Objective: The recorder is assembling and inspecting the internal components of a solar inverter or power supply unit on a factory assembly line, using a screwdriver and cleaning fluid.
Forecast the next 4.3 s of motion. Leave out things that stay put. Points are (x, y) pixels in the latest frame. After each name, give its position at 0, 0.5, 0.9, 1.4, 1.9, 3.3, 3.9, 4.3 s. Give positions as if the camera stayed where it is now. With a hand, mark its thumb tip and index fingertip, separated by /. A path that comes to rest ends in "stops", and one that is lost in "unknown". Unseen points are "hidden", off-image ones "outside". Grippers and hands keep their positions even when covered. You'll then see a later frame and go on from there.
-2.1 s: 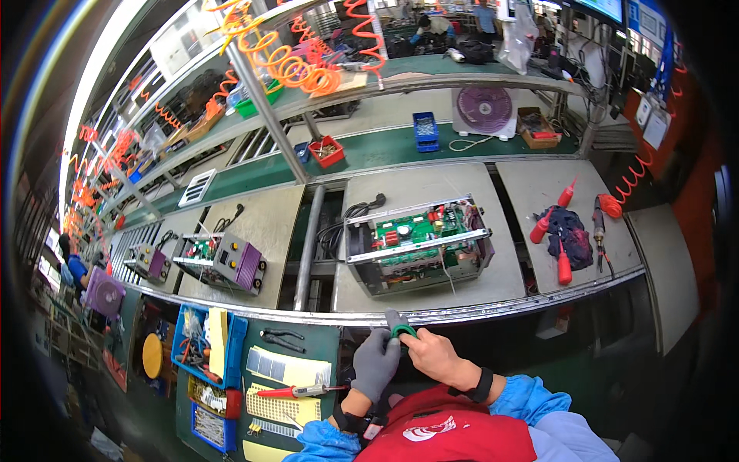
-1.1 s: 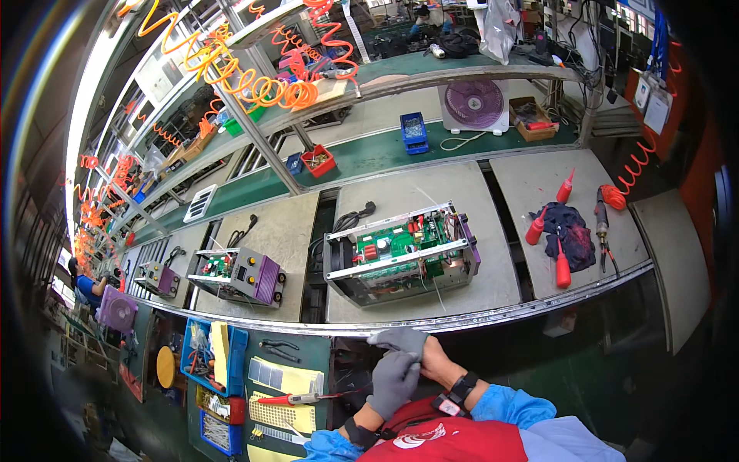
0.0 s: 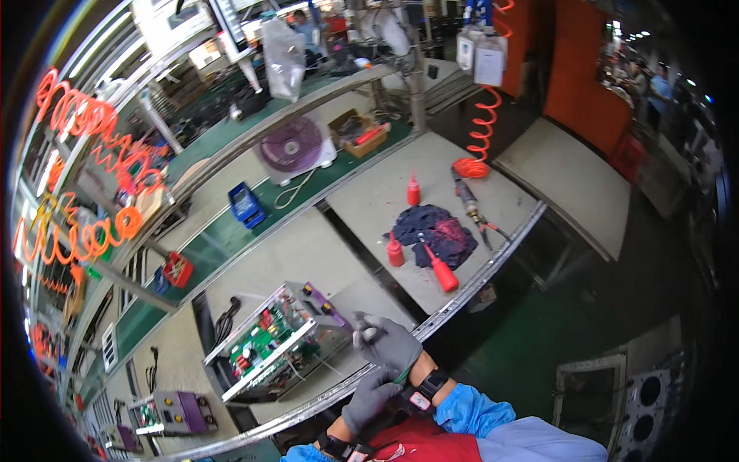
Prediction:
orange and black wire cutters: (490, 231) (490, 231) (490, 231) (500, 233) (458, 200) (312, 301) (340, 359) (326, 366)
left hand: (399, 387)/(404, 381) (420, 366)/(427, 364) (377, 351)/(382, 349) (419, 330)/(420, 329) (417, 304)/(418, 301) (277, 292)/(287, 289) (307, 381)/(313, 360) (310, 379)/(313, 363)
right hand: (370, 323)/(357, 317) (425, 281)/(410, 277) (481, 253)/(502, 225) (503, 248)/(505, 248) (470, 225)/(454, 222) (330, 307)/(311, 280) (359, 371)/(336, 339) (338, 378)/(329, 346)

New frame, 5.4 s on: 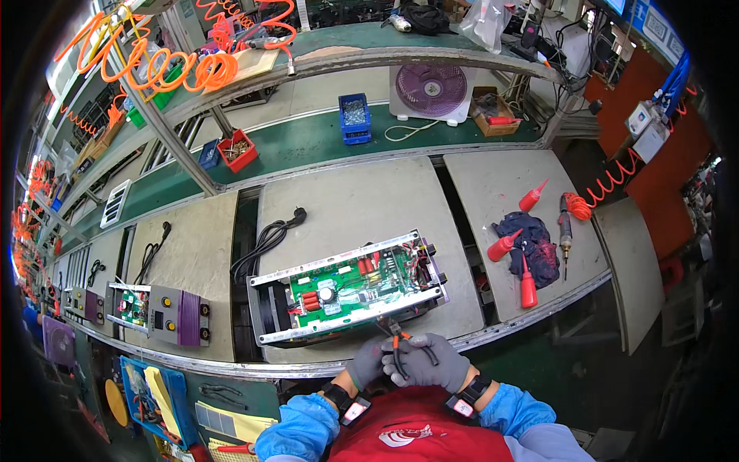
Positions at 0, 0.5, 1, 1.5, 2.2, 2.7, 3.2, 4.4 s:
open power supply chassis with purple panel and cord: (344, 291) (344, 291) (350, 292) (369, 351) (369, 292) stops
orange and black wire cutters: (400, 338) (430, 355) (467, 291) (479, 363) (443, 314) (429, 312) (414, 315) (355, 309)
left hand: (394, 353)/(402, 350) (361, 381)/(361, 373) (280, 287)/(280, 280) (324, 427)/(325, 419) (382, 312)/(383, 307) (409, 288)/(408, 293) (365, 310)/(368, 308) (248, 324)/(251, 324)
right hand: (415, 342)/(384, 349) (445, 370)/(425, 372) (470, 305)/(455, 297) (472, 355)/(458, 350) (461, 338)/(455, 304) (446, 334)/(440, 302) (431, 334)/(421, 306) (370, 323)/(366, 298)

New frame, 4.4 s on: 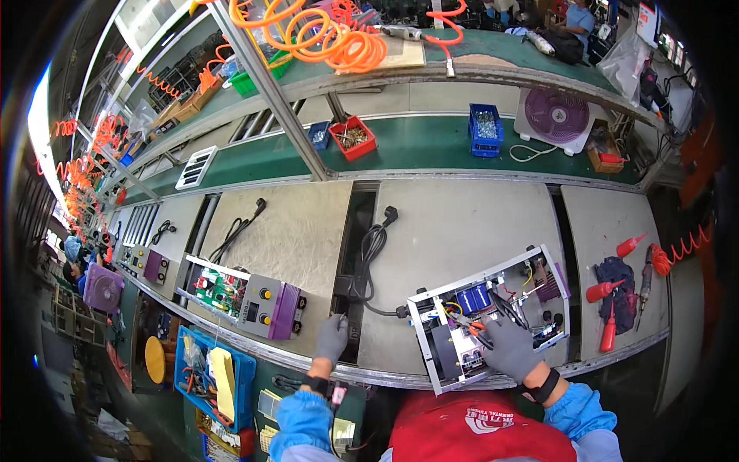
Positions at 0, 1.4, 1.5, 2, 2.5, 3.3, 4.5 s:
black pliers: (286, 383) (286, 383) (286, 383) (286, 383) (286, 383) (367, 325) (404, 312)
left hand: (348, 319)/(350, 319) (383, 322)/(382, 303) (395, 321)/(391, 307) (420, 312)/(414, 310) (365, 331)/(355, 328) (386, 342)/(380, 338) (416, 320)/(407, 301)
right hand: (486, 346)/(488, 321) (635, 317)/(647, 314) (628, 300)/(634, 291) (461, 318)/(455, 307) (448, 304)/(448, 297) (440, 313)/(440, 306) (433, 313)/(434, 305)

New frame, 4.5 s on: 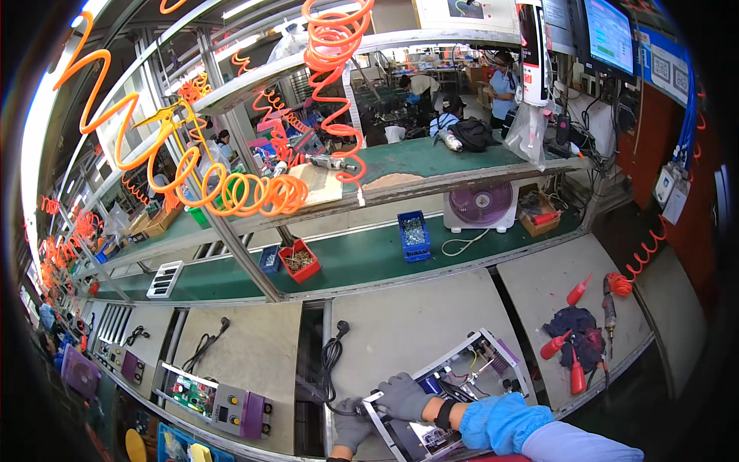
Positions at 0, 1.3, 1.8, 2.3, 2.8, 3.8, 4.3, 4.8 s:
open power supply chassis with purple panel and cord: (450, 398) (448, 402) (451, 395) (453, 388) (456, 380) (451, 398) stops
black pliers: (359, 410) hidden (362, 412) (370, 413) (377, 406) (368, 415) stops
left hand: (372, 416)/(360, 401) (383, 414)/(381, 410) (377, 424)/(380, 422) (384, 416)/(379, 416) (387, 410)/(381, 401) (379, 423)/(382, 420) (382, 419)/(379, 418) (376, 415)/(373, 410)

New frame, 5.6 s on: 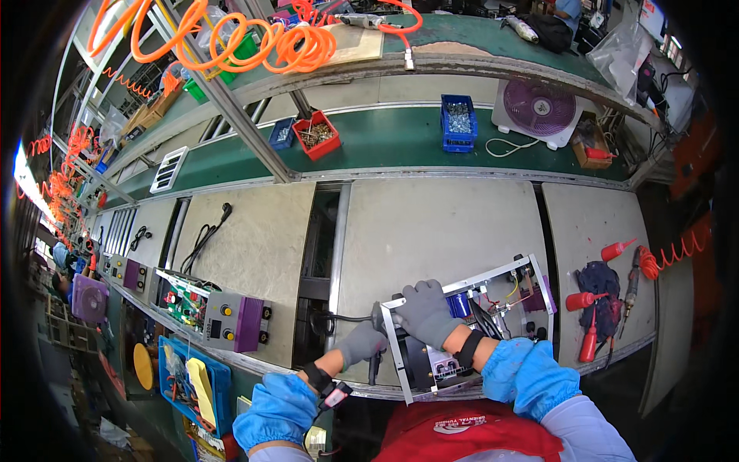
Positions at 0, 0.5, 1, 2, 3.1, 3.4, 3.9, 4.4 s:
open power supply chassis with purple panel and cord: (469, 327) (469, 328) (471, 327) (441, 317) (427, 313) (423, 316) (438, 318) (447, 321)
black pliers: (378, 325) (377, 324) (327, 334) hidden (290, 362) stops
large red squeeze bottle: (589, 344) (589, 344) (589, 344) (589, 344) (639, 328) (656, 313) (551, 317) (534, 301)
left hand: (389, 339)/(390, 337) (391, 337)/(390, 336) (344, 344)/(341, 337) (391, 386)/(394, 369) (381, 378)/(377, 377) (382, 380)/(377, 375) (393, 380)/(390, 378) (401, 381)/(393, 373)
right hand: (397, 317)/(404, 307) (397, 317)/(403, 307) (398, 313)/(406, 304) (570, 341)/(578, 332) (639, 337)/(653, 332) (649, 323)/(662, 314) (539, 328)/(557, 310) (529, 311)/(541, 296)

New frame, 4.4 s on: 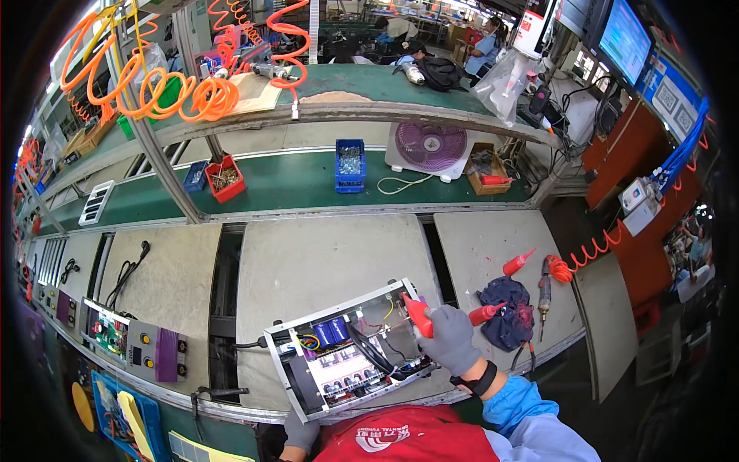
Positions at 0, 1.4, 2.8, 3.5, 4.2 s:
large red squeeze bottle: (418, 316) (391, 325) (386, 324) (462, 375) (460, 376)
left hand: (317, 409)/(309, 403) (281, 367)/(272, 355) (277, 366)/(271, 360) (272, 363)/(263, 353) (270, 363)/(262, 354)
right hand: (419, 328)/(428, 312) (390, 337)/(398, 316) (384, 332)/(395, 313) (457, 386)/(470, 366) (454, 385)/(467, 368)

